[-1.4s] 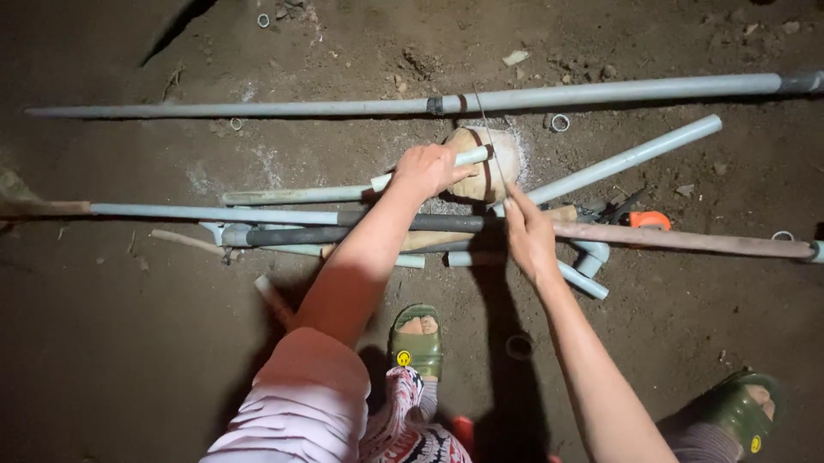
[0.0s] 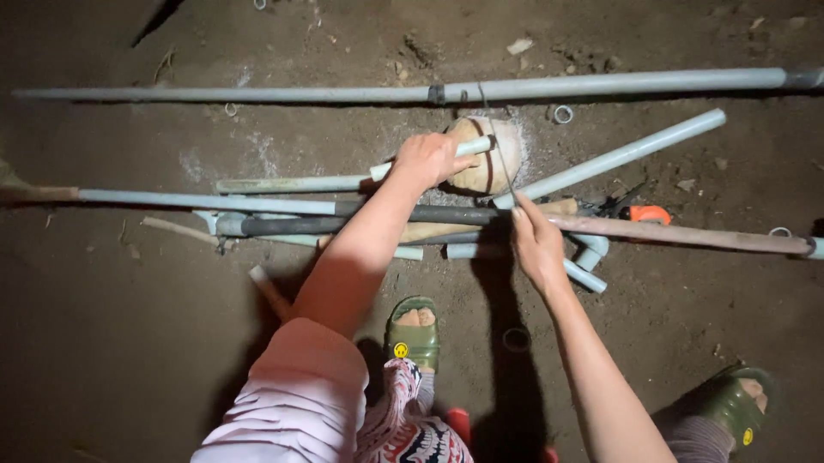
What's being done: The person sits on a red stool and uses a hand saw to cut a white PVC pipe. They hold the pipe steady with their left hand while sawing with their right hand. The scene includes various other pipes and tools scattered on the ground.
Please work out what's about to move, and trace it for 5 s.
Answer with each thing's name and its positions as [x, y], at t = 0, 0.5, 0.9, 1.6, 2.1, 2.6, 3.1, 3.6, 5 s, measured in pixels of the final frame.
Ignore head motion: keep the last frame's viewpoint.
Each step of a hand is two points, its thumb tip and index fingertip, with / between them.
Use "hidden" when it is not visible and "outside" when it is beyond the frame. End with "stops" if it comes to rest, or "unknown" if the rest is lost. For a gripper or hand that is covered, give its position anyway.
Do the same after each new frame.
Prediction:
hand saw with black handle: [503, 165] [505, 162] [513, 189] [503, 157] [505, 164] [505, 163] [512, 172] [504, 144] [522, 191]
left hand: [479, 163]/[446, 158] [479, 162]/[446, 156] [485, 164]/[448, 157] [485, 165]/[451, 157] [486, 163]/[451, 158] [485, 165]/[452, 157] [479, 158]/[447, 155] [482, 166]/[450, 162] [476, 190]/[457, 154]
right hand: [518, 210]/[515, 190] [523, 211]/[520, 194] [529, 237]/[525, 214] [520, 198]/[514, 178] [516, 207]/[514, 188] [521, 211]/[518, 192] [529, 221]/[525, 201] [516, 186]/[513, 163] [537, 246]/[533, 223]

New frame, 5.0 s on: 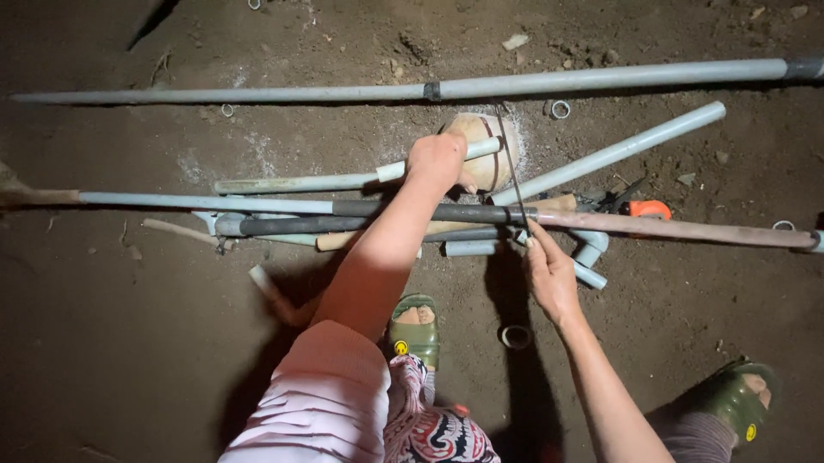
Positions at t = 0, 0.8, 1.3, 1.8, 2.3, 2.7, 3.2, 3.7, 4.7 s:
hand saw with black handle: [518, 190] [513, 171] [519, 198] [521, 197] [515, 182] [508, 162] [506, 155] [542, 199] [513, 194]
left hand: [471, 190]/[452, 154] [468, 189]/[450, 154] [468, 186]/[452, 159] [468, 186]/[452, 156] [468, 190]/[450, 159] [469, 190]/[450, 157] [467, 189]/[448, 157] [495, 143]/[454, 152] [486, 155]/[450, 156]
right hand: [532, 245]/[528, 223] [530, 219]/[525, 200] [533, 242]/[529, 220] [536, 242]/[531, 222] [528, 230]/[524, 208] [518, 206]/[516, 184] [516, 195]/[513, 178] [537, 246]/[544, 224] [532, 243]/[527, 226]

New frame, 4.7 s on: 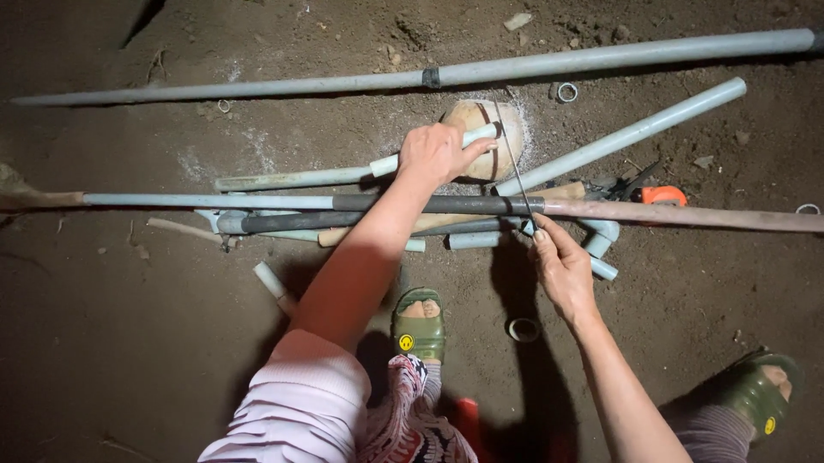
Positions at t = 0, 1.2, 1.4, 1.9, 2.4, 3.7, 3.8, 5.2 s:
hand saw with black handle: [519, 184] [509, 149] [514, 164] [516, 170] [509, 153] [514, 161] [507, 155] [508, 163]
right hand: [539, 234]/[534, 217] [528, 197]/[526, 180] [534, 219]/[530, 200] [535, 223]/[533, 202] [526, 205]/[522, 185] [531, 216]/[526, 197] [525, 210]/[522, 192] [525, 219]/[522, 199]

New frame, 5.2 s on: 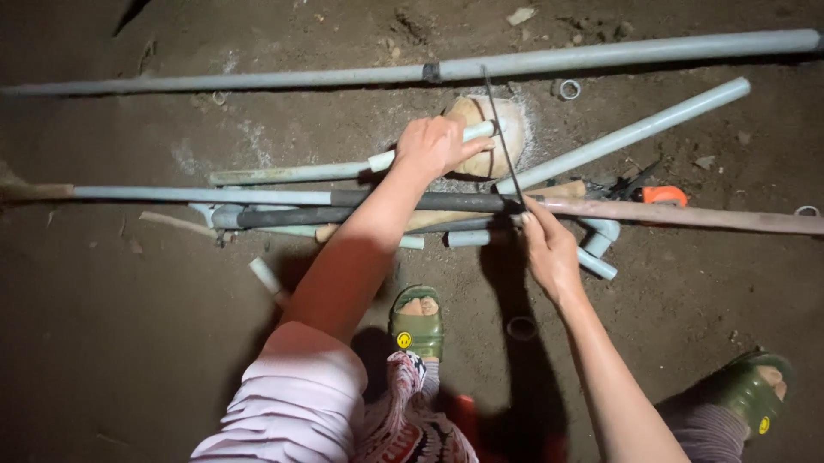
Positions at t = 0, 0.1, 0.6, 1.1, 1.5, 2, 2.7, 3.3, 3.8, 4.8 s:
hand saw with black handle: [509, 159] [512, 161] [508, 159] [508, 153] [498, 126] [504, 134] [523, 162] [518, 179] [525, 187] [517, 183]
left hand: [488, 144]/[452, 145] [498, 138]/[458, 141] [489, 142]/[454, 142] [492, 142]/[452, 143] [492, 138]/[455, 143] [496, 146]/[470, 134] [490, 134]/[464, 141] stops
right hand: [525, 216]/[523, 196] [532, 219]/[527, 197] [525, 218]/[523, 196] [527, 211]/[523, 191] [516, 178]/[515, 160] [522, 189]/[518, 169] [543, 226]/[537, 207] [535, 234]/[529, 216] [541, 236]/[536, 216] [536, 241]/[532, 222]

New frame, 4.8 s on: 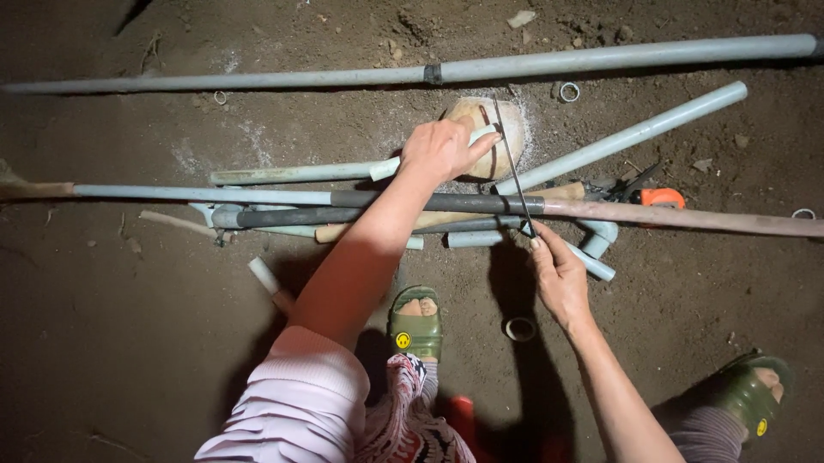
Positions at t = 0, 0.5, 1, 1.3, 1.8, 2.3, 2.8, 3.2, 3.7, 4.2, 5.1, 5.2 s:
hand saw with black handle: [518, 184] [508, 157] [508, 154] [513, 172] [515, 179] [517, 179] [514, 181] [511, 172] [509, 168] [510, 166] [506, 152] [507, 153]
right hand: [536, 242]/[532, 222] [526, 211]/[521, 193] [523, 204]/[521, 184] [530, 223]/[527, 204] [531, 232]/[526, 211] [533, 232]/[529, 210] [530, 233]/[527, 211] [528, 227]/[524, 205] [528, 224]/[525, 203] [524, 223]/[522, 202] [520, 198]/[516, 180] [524, 209]/[520, 188]

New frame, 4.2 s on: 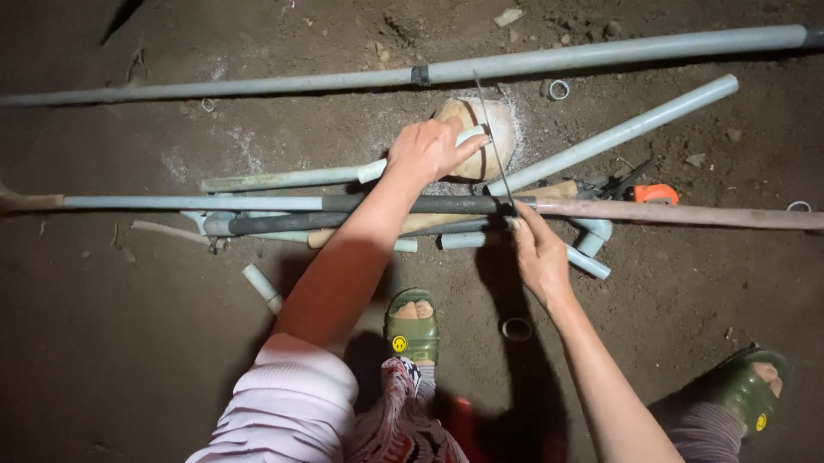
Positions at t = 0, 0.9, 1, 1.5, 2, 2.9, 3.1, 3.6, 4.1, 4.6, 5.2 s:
hand saw with black handle: [501, 166] [497, 152] [498, 153] [496, 150] [497, 150] [492, 139] [504, 171] stops
right hand: [517, 223]/[514, 201] [512, 198]/[507, 180] [516, 208]/[512, 187] [513, 199]/[510, 180] [515, 198]/[512, 183] [513, 188]/[509, 170] [525, 226]/[520, 204] stops

